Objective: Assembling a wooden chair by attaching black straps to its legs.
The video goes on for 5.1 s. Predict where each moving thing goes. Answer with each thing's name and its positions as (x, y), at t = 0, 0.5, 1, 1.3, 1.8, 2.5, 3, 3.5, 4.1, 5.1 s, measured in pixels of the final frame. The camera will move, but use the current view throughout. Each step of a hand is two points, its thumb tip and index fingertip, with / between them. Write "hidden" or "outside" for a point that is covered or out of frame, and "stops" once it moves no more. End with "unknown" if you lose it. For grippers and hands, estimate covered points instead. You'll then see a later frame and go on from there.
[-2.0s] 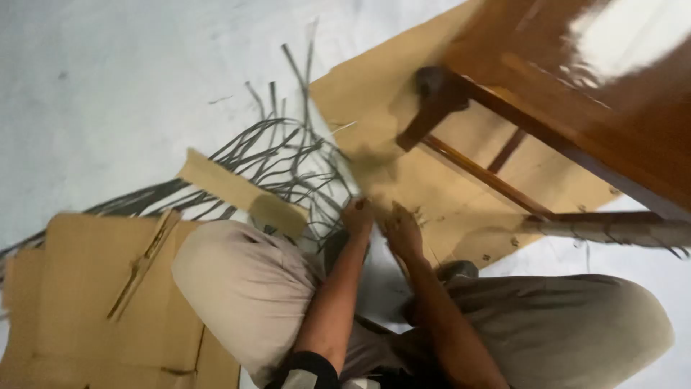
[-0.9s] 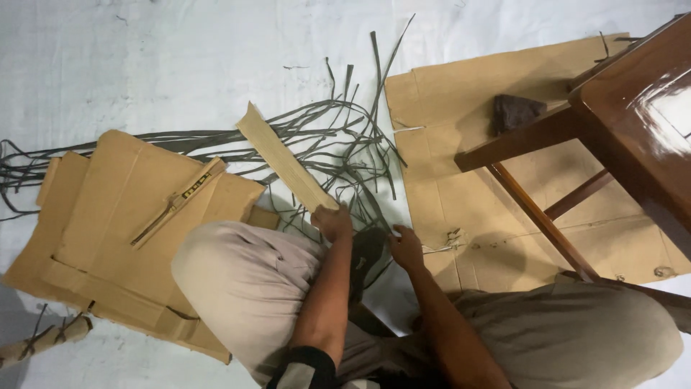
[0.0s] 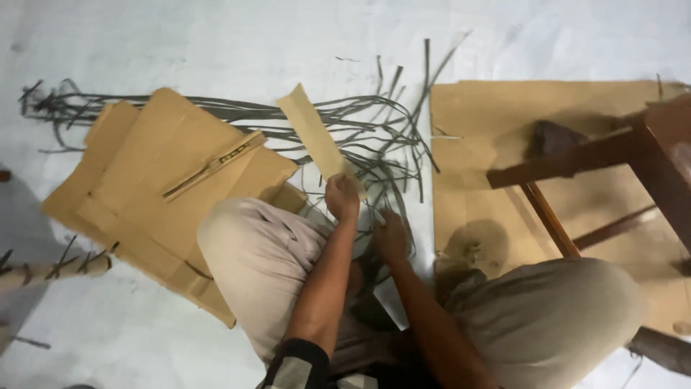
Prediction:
folded printed cardboard strip: (215, 165) (215, 165) (215, 165) (235, 151) (340, 127) (444, 195) (494, 236) (522, 246) (529, 247) (556, 241)
left hand: (343, 176)/(343, 177) (291, 159)/(286, 155) (260, 164)/(252, 159) (274, 150)/(265, 140) (362, 149)/(355, 131) (438, 181)/(437, 190) (493, 211)/(478, 212) (495, 232)/(495, 228) (500, 214)/(493, 212) (397, 195)/(395, 188)
right hand: (378, 222)/(381, 210) (332, 238)/(331, 229) (338, 237)/(336, 227) (338, 233)/(336, 226) (376, 197)/(377, 191) (468, 211)/(470, 211) (487, 266)/(506, 267) (524, 279)/(547, 281) (534, 282)/(557, 276) (427, 228)/(438, 219)

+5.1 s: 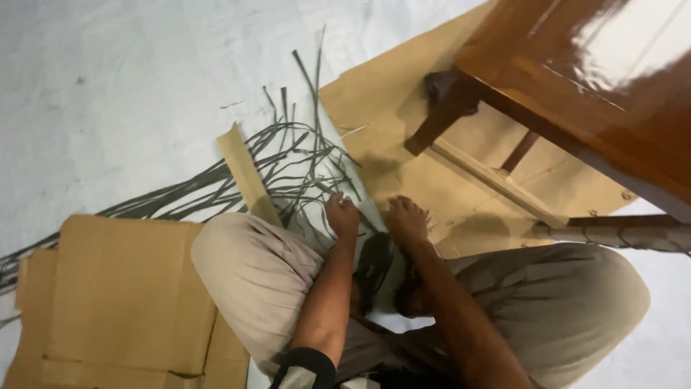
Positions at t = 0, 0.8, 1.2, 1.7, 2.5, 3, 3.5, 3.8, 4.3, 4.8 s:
short black strap: hidden hidden (391, 181) (450, 198) (524, 242) (510, 236) (509, 237) (506, 228) (510, 229) (524, 228)
left hand: (345, 198)/(340, 192) (357, 175)/(354, 173) (403, 192)/(401, 188) (440, 225)/(438, 222) (481, 246)/(489, 243) (499, 205)/(525, 189) (510, 206)/(515, 199) (539, 209)/(518, 207) (542, 199)/(531, 198) (540, 193)/(526, 196)
right hand: (385, 216)/(391, 202) (379, 195)/(383, 191) (422, 169)/(409, 179) (449, 192)/(448, 196) (525, 243)/(515, 245) (510, 243)/(502, 243) (523, 232)/(518, 233) (526, 221)/(527, 221) (528, 221)/(528, 225) (532, 228)/(520, 230)

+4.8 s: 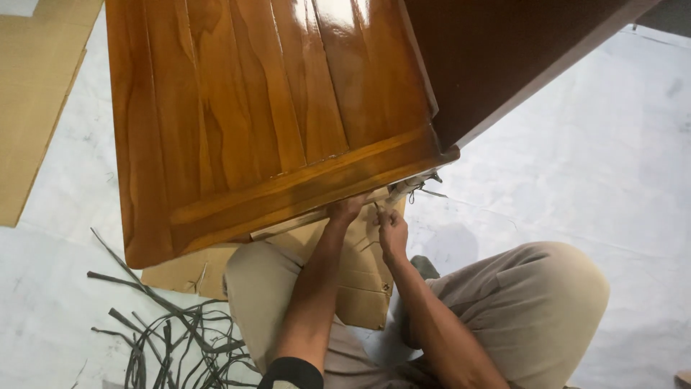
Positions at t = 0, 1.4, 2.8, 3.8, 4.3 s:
short black strap: (378, 214) (379, 201) (379, 199) (373, 195) (373, 198)
left hand: (360, 183)/(356, 192) (373, 188)/(364, 190) (369, 189)/(361, 194) (379, 196)/(367, 205) (381, 202)/(370, 204)

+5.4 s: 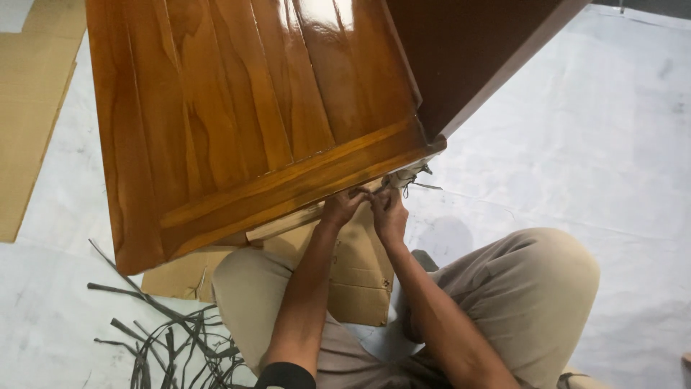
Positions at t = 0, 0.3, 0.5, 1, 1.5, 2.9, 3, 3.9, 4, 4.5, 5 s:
left hand: (371, 195)/(367, 192) (374, 194)/(366, 196) (373, 193)/(363, 199) (369, 186)/(357, 192) (370, 190)/(351, 189) (371, 194)/(359, 183) (368, 194)/(361, 184) (373, 191)/(365, 194) stops

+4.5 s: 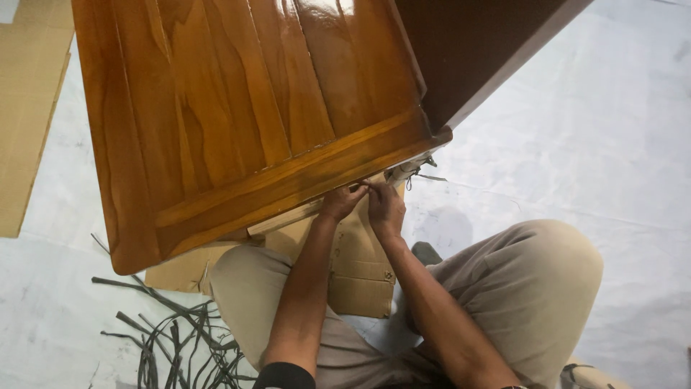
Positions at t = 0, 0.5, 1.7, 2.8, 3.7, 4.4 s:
left hand: (372, 191)/(356, 193) (369, 187)/(361, 190) (370, 190)/(362, 189) (365, 182)/(364, 180) (346, 182)/(349, 177) (314, 244)/(315, 243)
right hand: (371, 190)/(370, 187) (369, 193)/(369, 188) (371, 195)/(372, 193) (375, 198)/(375, 199) (380, 215)/(379, 216) (327, 247)/(328, 247)

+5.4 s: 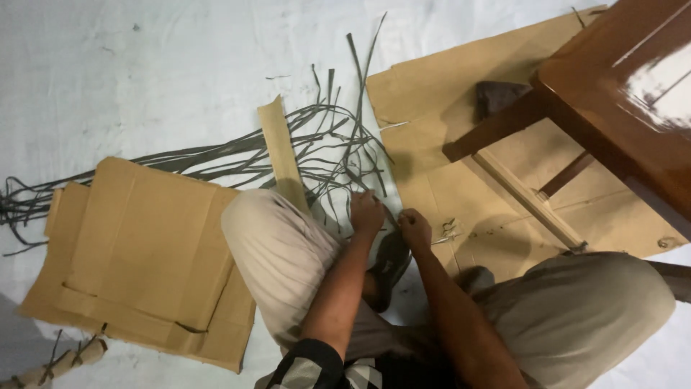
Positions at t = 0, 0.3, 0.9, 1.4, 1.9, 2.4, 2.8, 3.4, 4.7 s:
short black strap: (388, 213) (388, 214) (390, 214) (449, 196) (492, 205) (530, 241) (541, 243) (535, 233) (533, 230)
left hand: (377, 201)/(374, 193) (380, 197)/(380, 197) (383, 178)/(385, 171) (441, 208)/(436, 201) (482, 233)/(482, 223) (490, 271)/(488, 266) (534, 236)/(538, 231) (549, 216)/(549, 212) (553, 209)/(546, 202)
right hand: (399, 216)/(401, 214) (398, 218)/(399, 216) (403, 207)/(403, 208) (452, 195)/(448, 195) (499, 214)/(500, 209) (545, 244)/(547, 241) (546, 247)/(550, 245) (536, 237)/(536, 239) (530, 235)/(526, 233)

